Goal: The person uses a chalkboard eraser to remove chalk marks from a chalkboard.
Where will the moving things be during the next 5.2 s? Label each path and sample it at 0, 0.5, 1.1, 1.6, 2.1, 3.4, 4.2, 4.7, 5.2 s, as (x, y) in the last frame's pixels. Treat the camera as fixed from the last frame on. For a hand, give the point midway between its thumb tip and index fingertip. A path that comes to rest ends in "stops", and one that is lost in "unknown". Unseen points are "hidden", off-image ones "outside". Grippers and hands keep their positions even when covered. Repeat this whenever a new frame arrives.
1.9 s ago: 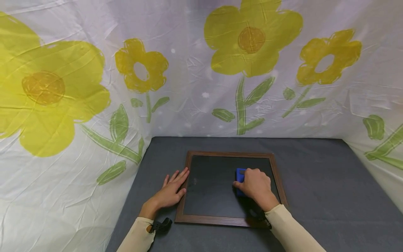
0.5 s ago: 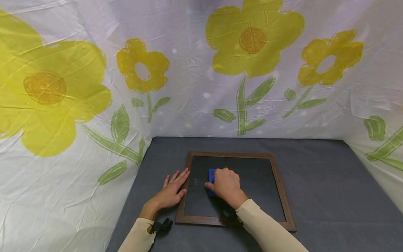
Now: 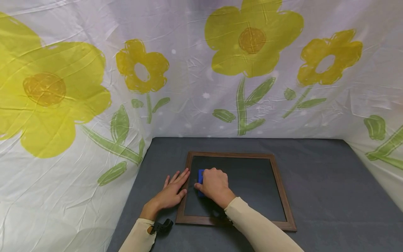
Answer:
blue chalkboard eraser: (202, 180) (196, 180) (196, 180) (196, 180) (201, 181) (230, 180) (248, 181) (261, 181) (269, 182)
right hand: (197, 180) (192, 180) (191, 180) (192, 180) (197, 180) (226, 180) (244, 182) (257, 183) (266, 183)

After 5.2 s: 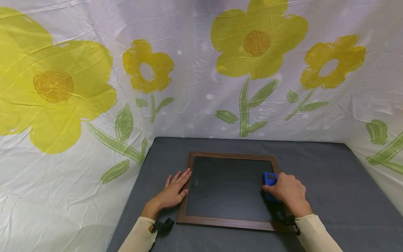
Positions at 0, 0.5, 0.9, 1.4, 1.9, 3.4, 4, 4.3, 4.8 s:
blue chalkboard eraser: (271, 184) (271, 184) (270, 184) (260, 183) (248, 182) (221, 181) (209, 180) (203, 176) (201, 178)
right hand: (267, 184) (267, 184) (265, 184) (256, 184) (244, 183) (216, 181) (204, 180) (199, 177) (196, 177)

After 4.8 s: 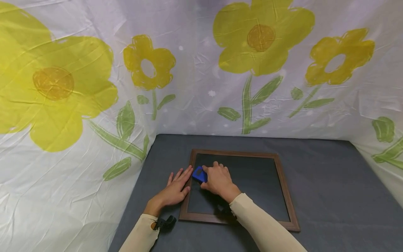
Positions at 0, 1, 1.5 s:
blue chalkboard eraser: (203, 176) (229, 173) hidden
right hand: (198, 175) (224, 173) unknown

